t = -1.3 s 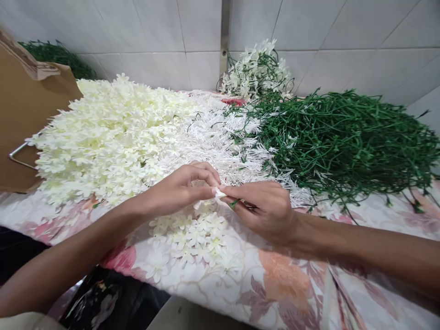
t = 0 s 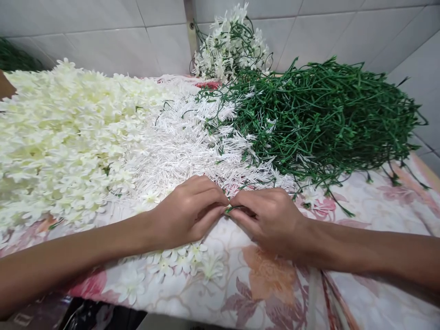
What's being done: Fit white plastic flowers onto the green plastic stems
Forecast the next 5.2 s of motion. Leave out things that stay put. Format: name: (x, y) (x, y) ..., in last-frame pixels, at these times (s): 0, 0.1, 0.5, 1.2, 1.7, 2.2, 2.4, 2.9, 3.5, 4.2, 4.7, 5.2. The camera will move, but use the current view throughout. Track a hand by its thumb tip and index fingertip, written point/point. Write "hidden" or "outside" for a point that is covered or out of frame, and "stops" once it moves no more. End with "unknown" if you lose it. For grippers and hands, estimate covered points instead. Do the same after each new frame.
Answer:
green branched plastic stem: (235, 208) (235, 208) (240, 211) (234, 210) (241, 209) (243, 209) (246, 205) (259, 207) (251, 203) (247, 204) stops
white plastic flower: (228, 205) (228, 207) (228, 206) (227, 204) (227, 203) (229, 203) (228, 202) (233, 201) (228, 195) stops
left hand: (222, 205)/(229, 208) (223, 204)/(229, 207) (222, 202)/(223, 205) (226, 201)/(224, 203) (221, 202)/(223, 203) (225, 203)/(224, 204) (221, 197)/(223, 195) (227, 205)/(228, 203) (224, 189)/(222, 197) (224, 194)/(226, 192) (228, 201)/(226, 192) (230, 205)/(232, 193)
right hand: (232, 206)/(235, 212) (231, 207)/(237, 213) (237, 207)/(233, 211) (232, 204)/(238, 214) (237, 203)/(229, 201) (236, 205)/(231, 205) (239, 199)/(233, 201) (241, 196)/(241, 198) (242, 196)/(237, 197) (241, 201)/(233, 202) stops

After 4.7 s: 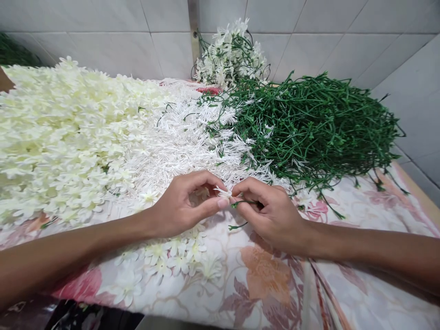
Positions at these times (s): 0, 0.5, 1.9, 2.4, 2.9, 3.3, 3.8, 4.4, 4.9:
green branched plastic stem: (245, 204) (244, 206) (234, 213) (213, 214) (211, 208) stops
white plastic flower: (228, 195) (225, 195) (201, 186) (201, 203) (203, 198) (204, 191) (205, 198) stops
white plastic stamen: (220, 191) (218, 192) (187, 180) (190, 196) (193, 190) (194, 186) hidden hidden hidden
left hand: (228, 202)/(225, 193) (230, 205)/(232, 194) (197, 182)/(197, 183) (193, 194)/(198, 198) (198, 190)/(201, 196) (200, 190)/(205, 186) (200, 195)/(199, 201) (199, 189)/(199, 195) (195, 190)/(200, 196)
right hand: (241, 201)/(232, 203) (240, 202)/(231, 204) (234, 206)/(229, 215) (214, 204)/(222, 220) (211, 202)/(219, 217) (213, 198)/(209, 204) (215, 198)/(214, 207) stops

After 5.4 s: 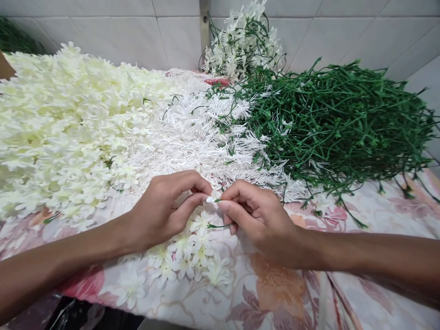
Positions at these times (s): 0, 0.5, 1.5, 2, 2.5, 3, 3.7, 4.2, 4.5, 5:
green branched plastic stem: (221, 209) (221, 211) (220, 199) (224, 194) (225, 197) (223, 208) (221, 207) (221, 208) (221, 208) (227, 203)
white plastic flower: (214, 198) (213, 200) (212, 185) (212, 185) (214, 191) (215, 195) (213, 197) (213, 197) (214, 195) (216, 186)
white plastic stamen: hidden hidden (204, 183) (203, 183) (205, 187) (204, 194) (203, 198) (203, 198) (204, 197) (206, 184)
left hand: (203, 193)/(208, 199) (204, 194)/(210, 201) (210, 186)/(212, 176) (216, 197)/(220, 167) (212, 190)/(210, 192) (207, 192)/(210, 199) (202, 193)/(207, 201) (203, 193)/(208, 202) (202, 192)/(208, 202) (196, 171)/(205, 166)
right hand: (220, 202)/(225, 213) (219, 204)/(224, 214) (224, 189)/(224, 206) (225, 192)/(221, 202) (228, 196)/(220, 204) (225, 206)/(222, 218) (222, 204)/(215, 212) (223, 203)/(215, 211) (223, 204)/(215, 212) (230, 193)/(227, 201)

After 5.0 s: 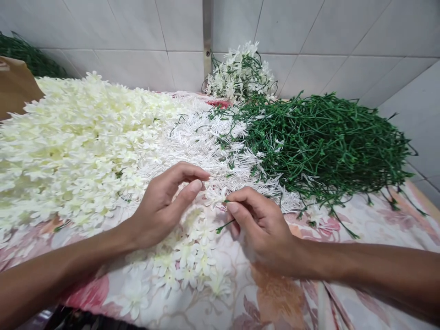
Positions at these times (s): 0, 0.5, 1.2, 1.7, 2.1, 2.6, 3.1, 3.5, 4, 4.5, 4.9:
green branched plastic stem: (229, 213) (261, 213) (254, 210) (248, 209) (245, 209) (244, 210) (242, 210) (240, 209) (239, 211) (242, 243) (235, 244)
white plastic flower: (219, 197) (267, 184) (261, 192) (257, 193) (254, 194) (253, 193) (251, 193) (250, 194) (249, 193) (232, 240) (220, 256)
white plastic stamen: (210, 195) hidden hidden hidden hidden hidden hidden hidden hidden (220, 243) (212, 264)
white plastic stamen: hidden hidden hidden hidden hidden hidden hidden hidden (186, 241) (189, 220) (195, 213)
left hand: (202, 183)/(210, 179) (206, 196)/(211, 190) (204, 192)/(203, 196) (194, 189)/(196, 196) (194, 188)/(195, 196) (196, 188)/(198, 195) (204, 203)/(207, 211) (200, 223)/(198, 233) (194, 233)/(192, 245) (191, 215)/(194, 225) (192, 209)/(199, 213)
right hand: (231, 204)/(228, 211) (265, 197)/(257, 202) (261, 201)/(250, 202) (253, 200)/(248, 208) (252, 200)/(250, 211) (250, 200)/(249, 210) (246, 200)/(250, 212) (243, 200)/(253, 212) (245, 201)/(248, 213) (212, 278)/(213, 225) (225, 246)/(212, 255)

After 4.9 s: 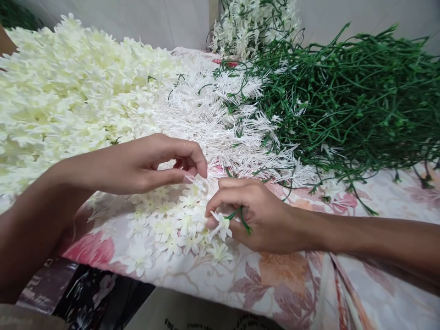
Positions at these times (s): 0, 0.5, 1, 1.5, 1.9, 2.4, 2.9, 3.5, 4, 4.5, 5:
green branched plastic stem: (239, 214) (261, 225) (254, 185) (251, 182) (277, 151) (280, 180) (249, 198) (247, 198) (250, 197) (251, 199) (247, 204)
white plastic flower: (222, 225) (245, 221) (238, 187) (239, 188) (262, 153) (265, 177) (239, 203) (236, 203) (240, 202) (239, 202) (235, 206)
white plastic stamen: (213, 233) (233, 229) (227, 192) (232, 193) (252, 158) (251, 182) (230, 208) (227, 208) (230, 206) (228, 205) (225, 208)
white plastic stamen: (195, 182) (199, 184) (200, 184) hidden hidden hidden hidden hidden (215, 188) (216, 185) (218, 188)
left hand: (192, 178)/(200, 183) (196, 179)/(203, 184) (199, 181)/(204, 185) (192, 183)/(222, 193) (198, 181)/(218, 191) (209, 178)/(226, 170) (214, 182)/(218, 185) (214, 183)/(214, 188) (216, 178)/(218, 186) stops
right hand: (228, 216)/(214, 224) (228, 216)/(224, 218) (254, 191)/(247, 194) (248, 193)/(230, 191) (255, 151)/(254, 149) (250, 168)/(248, 164) (259, 195)/(247, 195) (242, 190)/(240, 195) (257, 194)/(233, 193) (257, 192)/(234, 193) (248, 189)/(235, 200)

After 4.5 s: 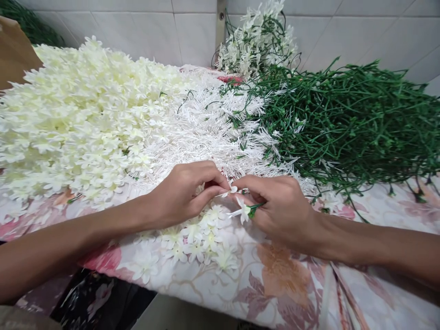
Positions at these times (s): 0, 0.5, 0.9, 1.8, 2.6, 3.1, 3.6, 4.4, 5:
green branched plastic stem: (255, 209) (252, 214) (256, 215) (249, 184) (261, 185) (242, 189) (238, 192) (243, 185) (243, 188)
white plastic flower: (244, 212) (240, 216) (245, 219) (236, 179) (253, 185) (250, 183) (247, 185) (239, 189) (238, 193)
white plastic flower: (232, 190) (232, 196) (232, 192) (218, 166) (221, 173) (228, 183) (230, 186) (226, 180) (227, 185)
left hand: (221, 185)/(226, 194) (223, 186)/(228, 196) (235, 204)/(243, 184) (219, 166)/(215, 173) (220, 172)/(218, 178) (225, 183)/(224, 188) (226, 185)/(226, 189) (222, 179)/(223, 184) (219, 181)/(223, 186)
right hand: (261, 202)/(239, 203) (253, 199)/(240, 209) (242, 197)/(248, 214) (239, 183)/(252, 198) (241, 194)/(270, 200) (240, 188)/(260, 205) (239, 188)/(254, 203) (237, 188)/(235, 198) (236, 189)/(232, 199)

